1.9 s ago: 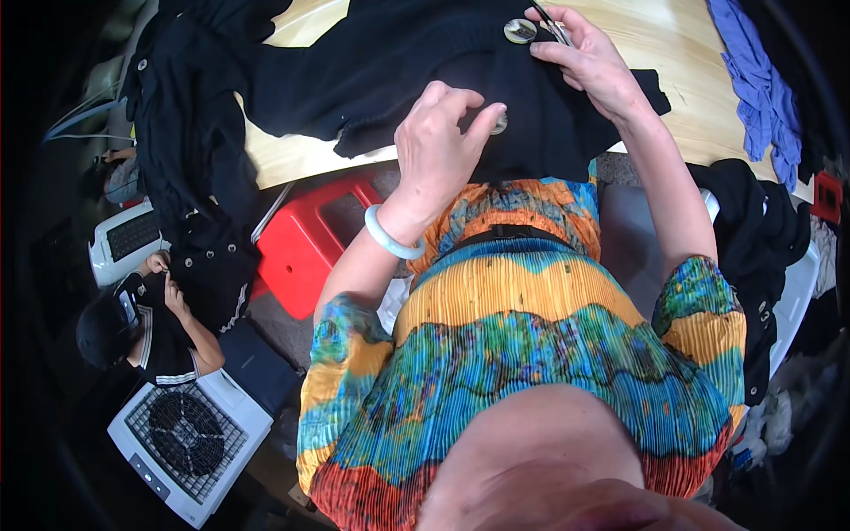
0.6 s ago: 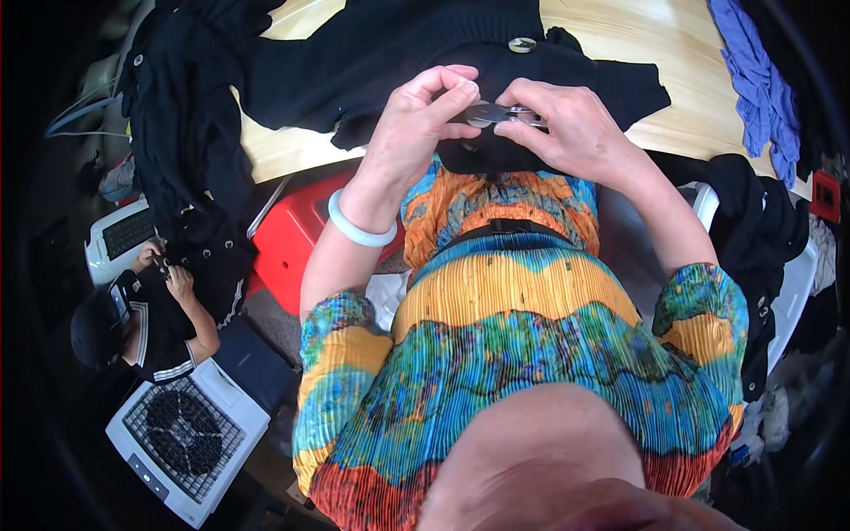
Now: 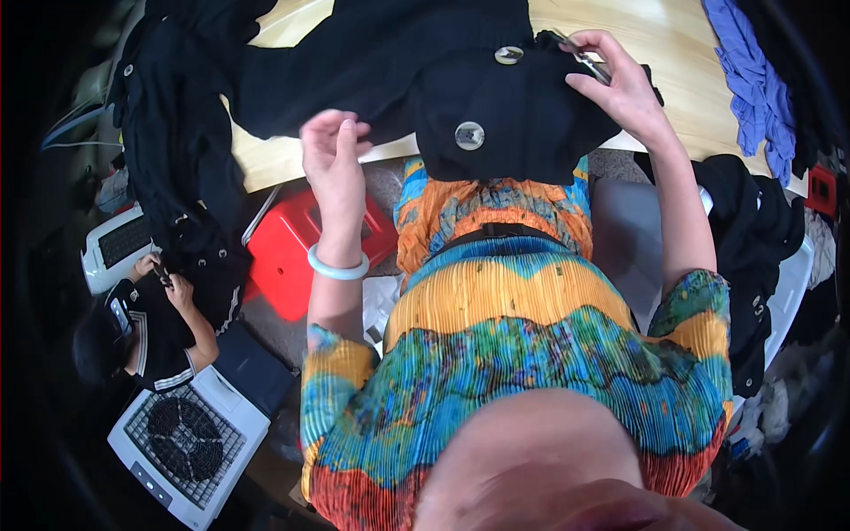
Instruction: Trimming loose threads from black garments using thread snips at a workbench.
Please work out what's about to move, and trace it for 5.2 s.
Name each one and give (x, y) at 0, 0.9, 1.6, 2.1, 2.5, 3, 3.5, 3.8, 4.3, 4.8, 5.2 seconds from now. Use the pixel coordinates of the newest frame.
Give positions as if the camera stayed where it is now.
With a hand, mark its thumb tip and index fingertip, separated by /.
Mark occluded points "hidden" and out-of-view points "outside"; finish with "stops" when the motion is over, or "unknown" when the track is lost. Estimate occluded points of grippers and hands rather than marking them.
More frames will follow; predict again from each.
black buttoned cardigan: (438, 73) (456, 71) (448, 59) (435, 57) (429, 62) (429, 61) (435, 60) (433, 60) (452, 64) (450, 77) (454, 77)
metal thread snips: (582, 57) (627, 26) (610, 27) (506, 46) (507, 43) (522, 42) (503, 104) (502, 97) (501, 127) (529, 45) (556, 83)
left hand: (351, 121)/(343, 113) (509, 138)/(509, 106) (467, 98)/(475, 86) (445, 89)/(441, 77) (485, 97)/(476, 88) (462, 88)/(463, 93) (476, 87)/(473, 94) (484, 101)/(487, 108) (451, 130)/(450, 142) (448, 154)/(449, 164) (408, 141)/(412, 146)
right hand: (573, 72)/(574, 43) (611, 38)/(610, 17) (585, 35)/outside (503, 70)/(482, 43) (502, 67)/(486, 47) (527, 63)/(524, 43) (526, 112)/(508, 125) (521, 99)/(508, 114) (513, 131)/(508, 134) (511, 50)/(527, 49) (567, 107)/(543, 86)

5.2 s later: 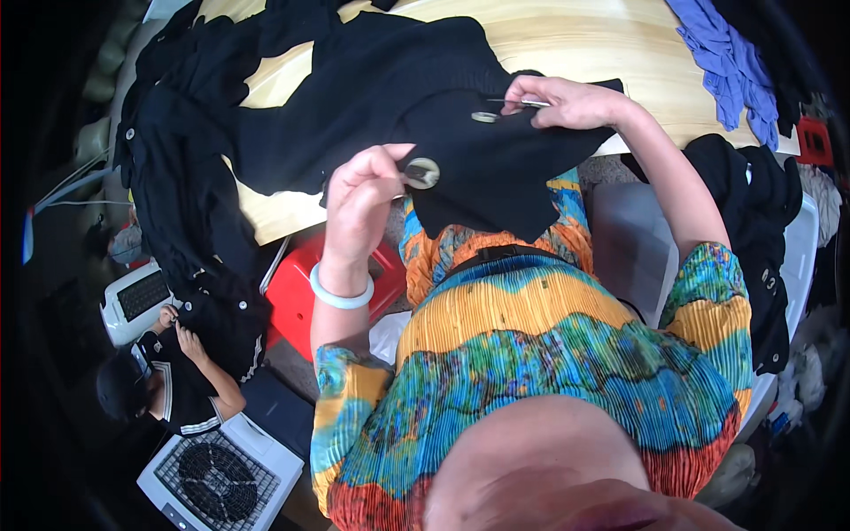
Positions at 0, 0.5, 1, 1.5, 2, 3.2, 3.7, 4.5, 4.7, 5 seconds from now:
black buttoned cardigan: (425, 117) (471, 94) (449, 107) (411, 136) (402, 124) (422, 99) (412, 100) (409, 104) (412, 101) (412, 111)
metal thread snips: (525, 102) (633, 17) (612, 40) (529, 92) (478, 111) (501, 71) (494, 70) stops
left hand: (390, 185)/(393, 189) (404, 146)/(406, 153) (370, 138)/(378, 139) (405, 184)/(403, 169) (453, 180)/(439, 134) (446, 131)/(433, 116) (437, 127)/(441, 130) (451, 134)/(449, 132) (437, 127)/(440, 127) (459, 144)/(452, 128)
right hand: (539, 123)/(514, 108) (621, 18)/(624, 1) (598, 43)/(595, 40) (512, 102)/(506, 95) (471, 130)/(446, 106) (489, 101)/(472, 81) (485, 100)/(469, 83) (485, 96)/(469, 86) stops

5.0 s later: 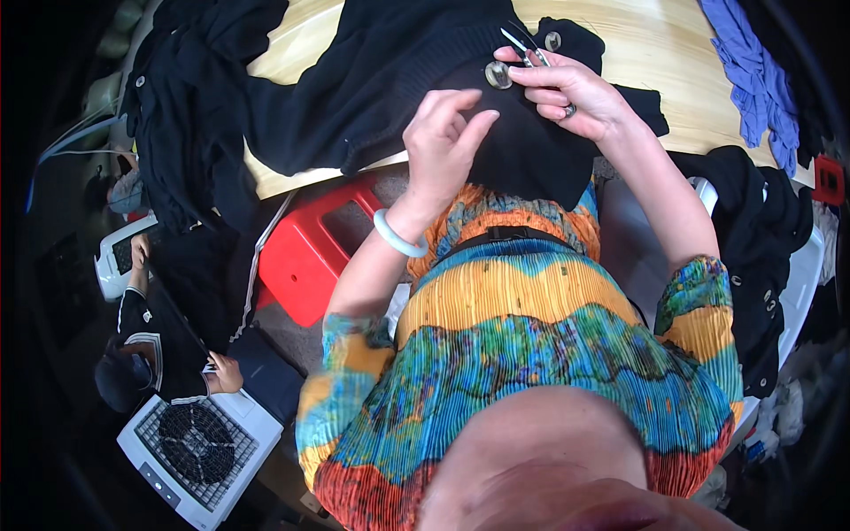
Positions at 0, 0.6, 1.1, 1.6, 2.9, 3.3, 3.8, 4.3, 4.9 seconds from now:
black buttoned cardigan: (438, 73) (441, 70) (438, 77) (440, 76) (456, 12) (542, 105) (691, 2) hidden outside
metal thread snips: (527, 49) (547, 59) (524, 56) (515, 55) outside hidden hidden hidden hidden
left hand: (484, 112)/(478, 94) (446, 100)/(447, 88) (473, 99)/(482, 105) (467, 96)/(477, 99) outside unknown
right hand: (516, 70)/(499, 59) (547, 87)/(515, 63) (514, 90)/(496, 65) (506, 97)/(488, 63) outside unknown

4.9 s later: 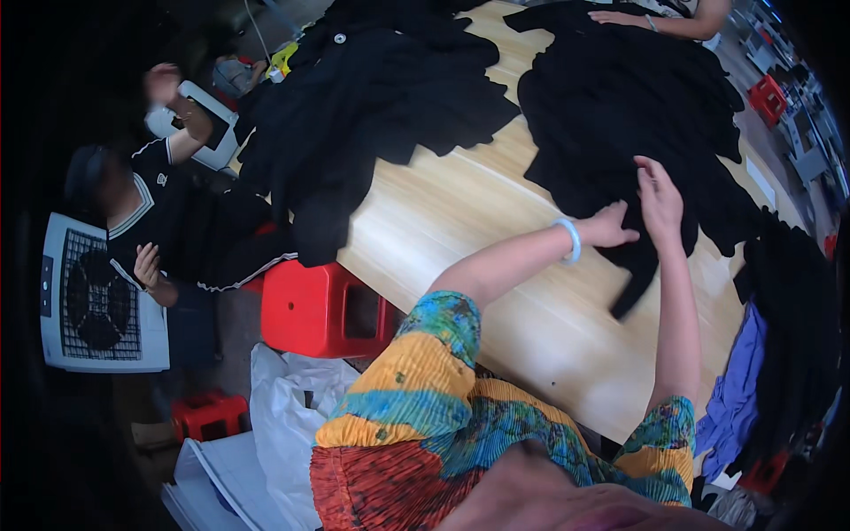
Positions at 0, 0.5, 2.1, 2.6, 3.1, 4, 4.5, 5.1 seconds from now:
metal thread snips: hidden (644, 203) (677, 224) (705, 342) (607, 357) (644, 427) (593, 397) (630, 389)
black buttoned cardigan: (379, 93) (402, 80) hidden (643, 305) (628, 272) (612, 399) (561, 422) (580, 407)
left hand: (635, 236)/(623, 208) (433, 41)/(431, 42) unknown
right hand: (642, 174)/(640, 162) (650, 203)/(648, 182) (671, 213)/(659, 197) (718, 327)/(712, 307) (594, 357)/(616, 340) (614, 427)/(616, 421) (562, 399)/(586, 351) (619, 387)/(614, 381)

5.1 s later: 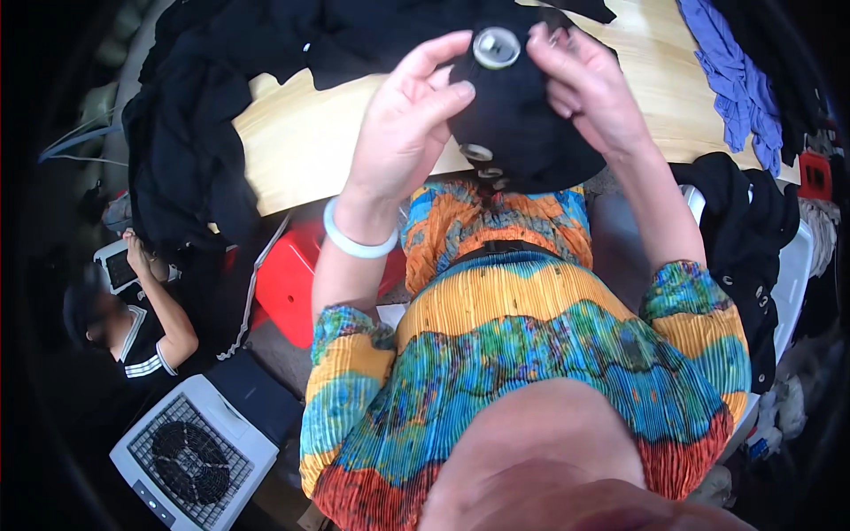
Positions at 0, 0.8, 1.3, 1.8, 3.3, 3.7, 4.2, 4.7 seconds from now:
metal thread snips: (554, 37) (536, 67) (534, 67) (527, 103) (518, 64) (512, 35) (528, 23) outside
black buttoned cardigan: (498, 80) (485, 69) (484, 67) (487, 58) (482, 59) (485, 61) (486, 62) (501, 53)
left hand: (467, 86)/(469, 37) (494, 108)/(492, 84) (480, 97)/(480, 97) (482, 77)/(490, 81) (435, 71)/(449, 74) (448, 80)/(441, 58) (457, 69)/(471, 67) (423, 62)/(480, 66)
right hand: (536, 41)/(532, 49) (524, 92)/(526, 93) (524, 91)/(517, 88) (552, 111)/(527, 121) (515, 89)/(493, 53) (507, 59)/(492, 47) (524, 51)/(499, 30) (620, 4)/outside

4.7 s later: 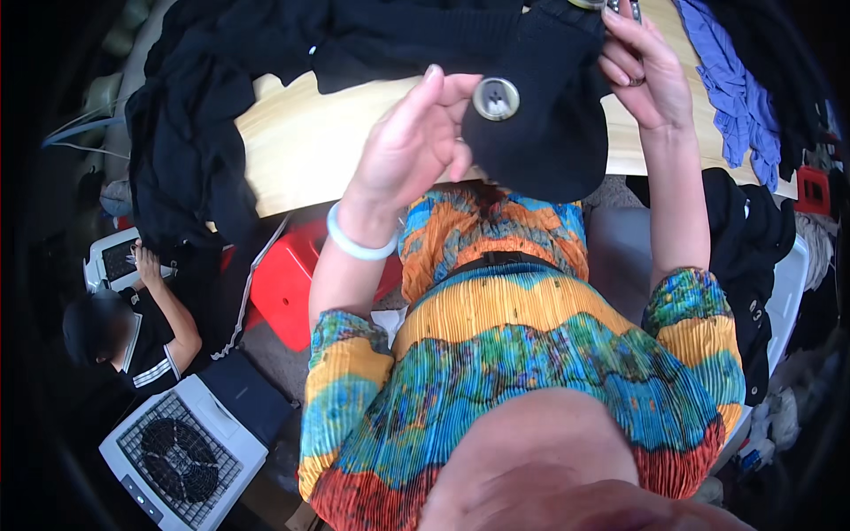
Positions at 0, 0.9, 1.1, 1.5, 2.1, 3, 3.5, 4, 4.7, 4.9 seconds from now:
metal thread snips: (624, 9) (614, 47) (538, 66) (543, 65) (554, 58) (536, 108) (526, 110) (567, 81) (569, 58) (619, 30)
black buttoned cardigan: (511, 73) (522, 87) (520, 88) (507, 80) (506, 75) (506, 68) (506, 71) (503, 86) (519, 92) (523, 83)
left hand: (435, 79)/(490, 86) (484, 115)/(492, 71) (503, 121)/(508, 85) (525, 130)/(510, 102) (507, 107)/(510, 108) (510, 102)/(506, 102) (515, 113)/(508, 111) (437, 104)/(462, 89) (466, 89)/(497, 100) (469, 95)/(514, 107)
right hand: (632, 28)/(630, 16) (573, 50)/(575, 25) (541, 87)/(518, 60) (542, 93)/(514, 67) (553, 76)/(550, 64) (549, 115)/(542, 132) (539, 118)/(538, 129) (583, 92)/(565, 89) (551, 79)/(551, 51) (592, 31)/(594, 13)

